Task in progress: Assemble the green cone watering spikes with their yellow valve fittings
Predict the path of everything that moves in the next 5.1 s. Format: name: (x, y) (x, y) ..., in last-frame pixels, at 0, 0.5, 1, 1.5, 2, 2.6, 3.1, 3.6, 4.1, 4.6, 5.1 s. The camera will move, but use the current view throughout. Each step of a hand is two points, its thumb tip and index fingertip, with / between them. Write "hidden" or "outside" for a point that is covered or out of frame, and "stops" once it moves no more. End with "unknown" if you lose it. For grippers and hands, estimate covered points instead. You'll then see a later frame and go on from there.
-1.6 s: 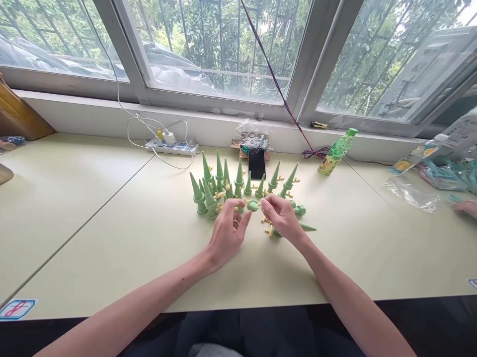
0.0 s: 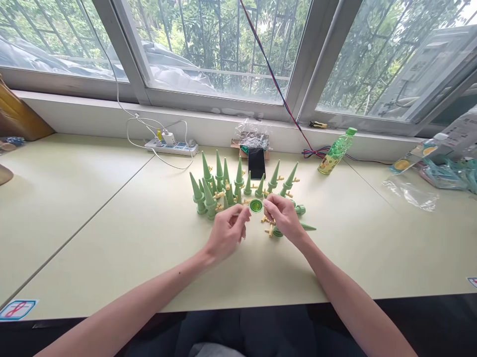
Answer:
green cone watering spike: (256, 206) (254, 217) (251, 210) (255, 201) (251, 208) (252, 212) (251, 210) (252, 215) stops
yellow valve fitting: (264, 204) (261, 211) (260, 213) (262, 202) (258, 204) (258, 208) (258, 208) (256, 210) stops
left hand: (250, 210)/(251, 220) (249, 208)/(255, 227) (256, 220)/(256, 220) (245, 207)/(247, 210) (249, 208)/(251, 219) (256, 219)/(250, 211) (251, 216)/(251, 209) (257, 215)/(250, 215) (255, 214)/(256, 219) stops
right hand: (265, 201)/(272, 214) (259, 207)/(266, 217) (259, 207)/(268, 218) (264, 200)/(266, 210) (261, 204)/(263, 213) (259, 206)/(265, 218) stops

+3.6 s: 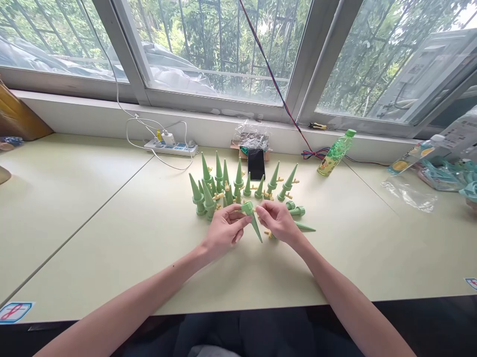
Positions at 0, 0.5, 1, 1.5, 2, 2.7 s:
green cone watering spike: (251, 216) (252, 219) (252, 219) (252, 219) (252, 220) (247, 228)
yellow valve fitting: (256, 211) (255, 213) (255, 213) (255, 213) (256, 213) (251, 221)
left hand: (256, 217)/(249, 216) (254, 215)/(255, 221) (253, 215)/(257, 218) (254, 215)/(256, 220) (256, 215)/(248, 205) (253, 223)/(251, 210)
right hand: (257, 208)/(263, 219) (256, 208)/(262, 220) (256, 209)/(263, 220) (256, 209)/(262, 220) (258, 205)/(266, 218) (261, 210)/(250, 198)

